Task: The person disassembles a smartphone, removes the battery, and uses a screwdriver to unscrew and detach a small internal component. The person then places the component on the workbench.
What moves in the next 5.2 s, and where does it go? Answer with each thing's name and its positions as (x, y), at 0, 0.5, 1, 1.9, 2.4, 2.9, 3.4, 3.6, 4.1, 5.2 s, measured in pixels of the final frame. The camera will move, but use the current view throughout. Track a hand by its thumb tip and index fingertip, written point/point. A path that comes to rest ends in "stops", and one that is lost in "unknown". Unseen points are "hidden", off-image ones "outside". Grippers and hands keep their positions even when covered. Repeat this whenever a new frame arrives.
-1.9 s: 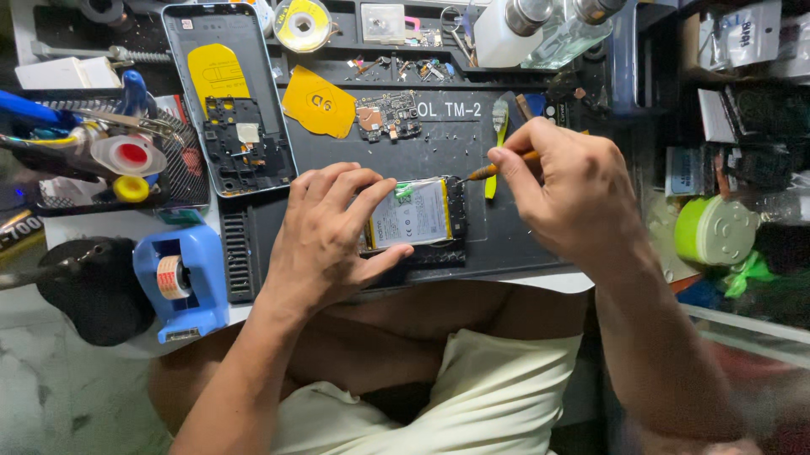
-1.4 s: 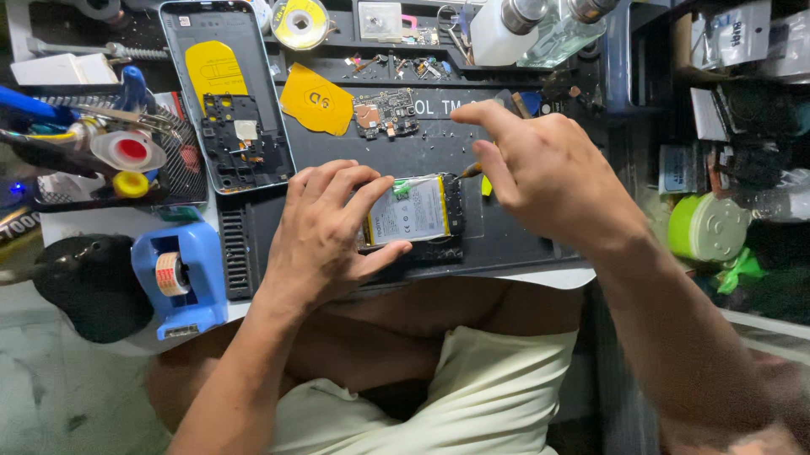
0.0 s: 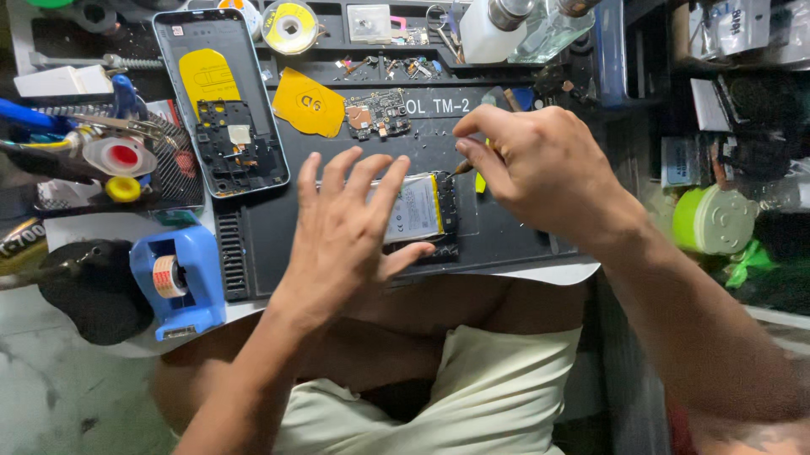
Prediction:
orange-handled precision screwdriver: (471, 162) (465, 183) (466, 180) (467, 178) (476, 171) (486, 177) (470, 180) (470, 184) (493, 189) (485, 188)
left hand: (427, 252)/(405, 160) (436, 254)/(420, 193) (441, 251)/(425, 183) (441, 252)/(426, 181) (439, 251)/(424, 180) (441, 252)/(426, 180) (441, 251)/(425, 179) (439, 253)/(424, 180) (441, 251)/(425, 179) (447, 252)/(430, 175)
right hand: (462, 146)/(463, 142) (465, 172)/(461, 153) (462, 163)/(445, 146) (455, 190)/(426, 145) (459, 188)/(435, 126) (452, 200)/(450, 141) (472, 159)/(453, 134) (473, 189)/(428, 137) (489, 198)/(460, 166) (521, 212)/(523, 207)

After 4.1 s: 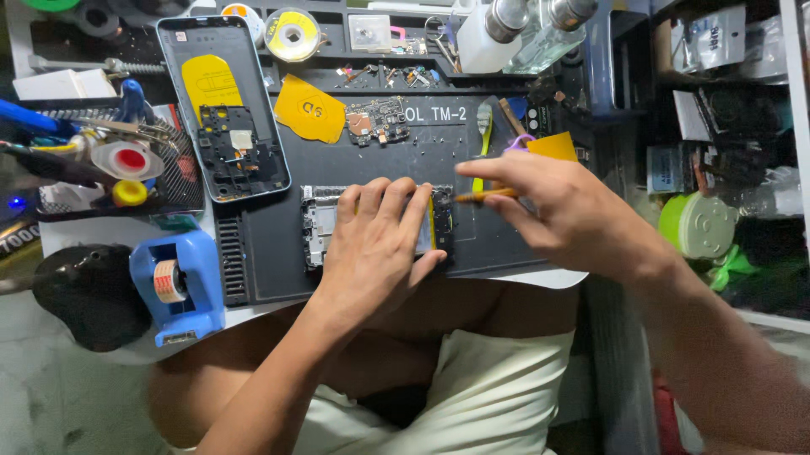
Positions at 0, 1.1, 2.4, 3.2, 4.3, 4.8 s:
orange-handled precision screwdriver: (491, 195) (481, 195) (475, 203) (475, 203) (471, 188) (515, 137)
black and gray precision screwdriver: hidden hidden hidden hidden (501, 210) (558, 172)
lime green toothbrush: (485, 142) (485, 142) (485, 142) (471, 153) stops
small purple-handled scissors: (519, 144) (519, 144) (519, 144) (491, 160) (478, 165) (478, 165)
right hand: (488, 204)/(460, 173) (517, 217)/(518, 212) (533, 211)/(514, 169) (546, 202)/(517, 170) (488, 214)/(501, 213) (550, 172)/(565, 144)

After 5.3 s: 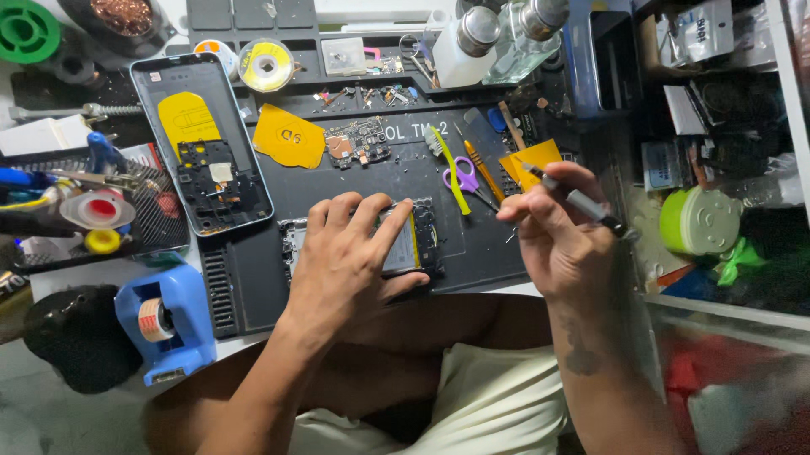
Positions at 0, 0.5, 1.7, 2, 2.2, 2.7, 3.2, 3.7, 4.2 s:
black and gray precision screwdriver: (577, 200) (492, 194) (453, 186) (458, 196) (455, 205) (447, 192) (424, 199) (430, 200) (439, 195)
right hand: (536, 200)/(546, 168) (453, 198)/(473, 167) (430, 207)/(467, 155) (450, 185)/(470, 184) (441, 205)/(464, 202) (432, 196)/(450, 172) (424, 194)/(411, 163) (427, 187)/(419, 162) (423, 208)/(419, 167)

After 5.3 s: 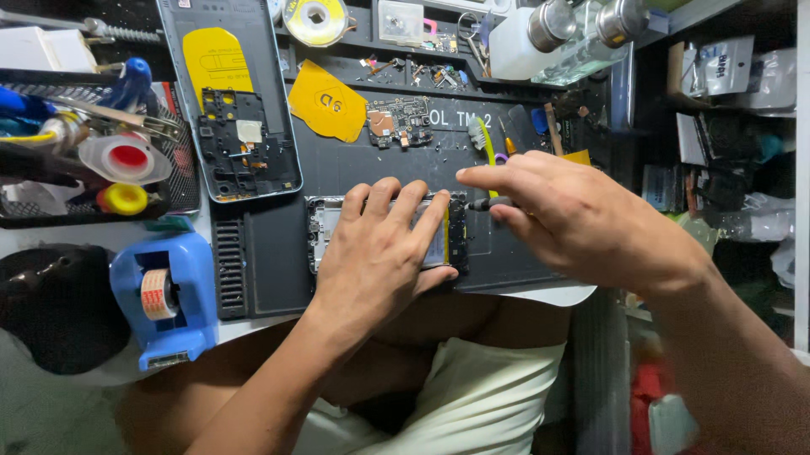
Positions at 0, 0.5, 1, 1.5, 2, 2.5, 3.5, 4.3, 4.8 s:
left hand: (449, 278)/(440, 192) (450, 280)/(443, 193) (450, 280)/(442, 193) (450, 281)/(443, 194) (448, 281)/(443, 194) (450, 278)/(443, 194) (451, 276)/(456, 215) stops
right hand: (495, 215)/(464, 175) (501, 218)/(478, 179) (490, 204)/(501, 193) (500, 193)/(481, 166) (502, 196)/(483, 172) (503, 190)/(496, 176) (500, 202)/(538, 216) (492, 208)/(524, 214) (502, 211)/(503, 189)

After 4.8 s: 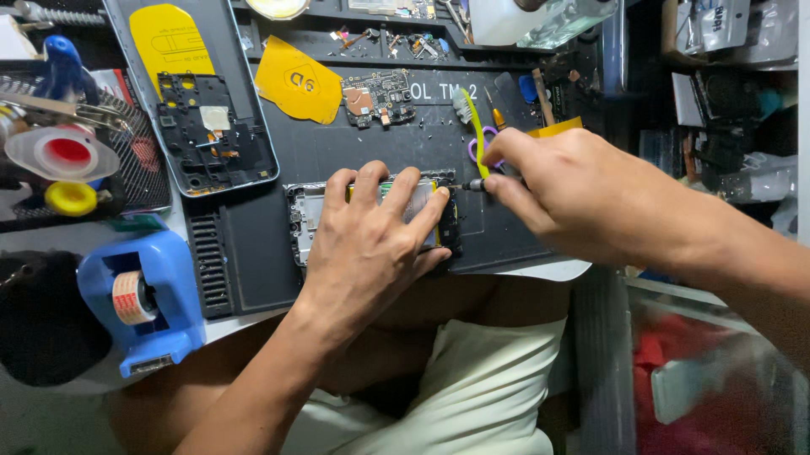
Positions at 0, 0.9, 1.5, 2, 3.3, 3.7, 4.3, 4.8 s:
black and gray precision screwdriver: (481, 185) (478, 177) (465, 180) (482, 177) (468, 181) (488, 171) (505, 177) (500, 176)
left hand: (440, 256)/(439, 195) (433, 248)/(425, 191) (433, 246)/(426, 194) (431, 244)/(417, 195) (431, 246)/(422, 193) stops
right hand: (490, 187)/(490, 164) (483, 168)/(532, 193) (488, 189)/(487, 186) (495, 189)/(484, 180) (486, 184)/(462, 189) (479, 184)/(476, 173) (479, 179)/(489, 179) (474, 183)/(484, 181)

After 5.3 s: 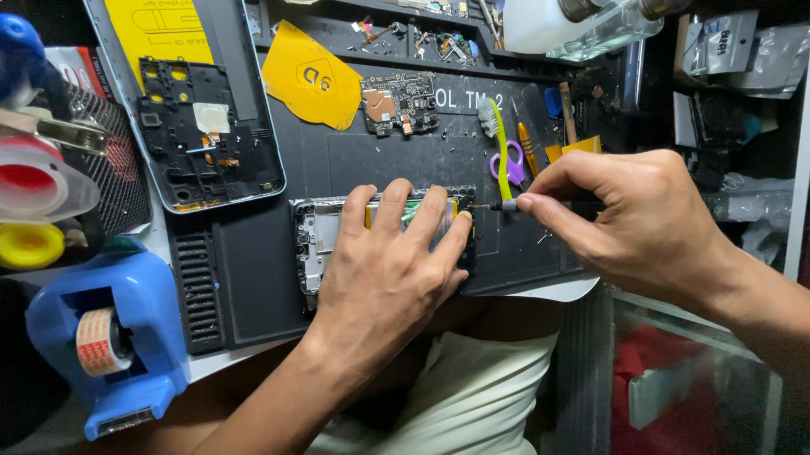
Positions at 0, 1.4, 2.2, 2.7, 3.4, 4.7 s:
black and gray precision screwdriver: (551, 206) (548, 207) (508, 204) (516, 210) (498, 207) (506, 206)
left hand: (455, 275)/(459, 217) (456, 277)/(462, 217) (458, 275)/(460, 216) (457, 274)/(463, 215) (450, 259)/(451, 206) (450, 263)/(453, 206)
right hand: (520, 202)/(530, 200) (515, 207)/(533, 207) (567, 213)/(553, 221) (518, 226)/(539, 212) (569, 225)/(524, 209) (508, 231)/(530, 199)

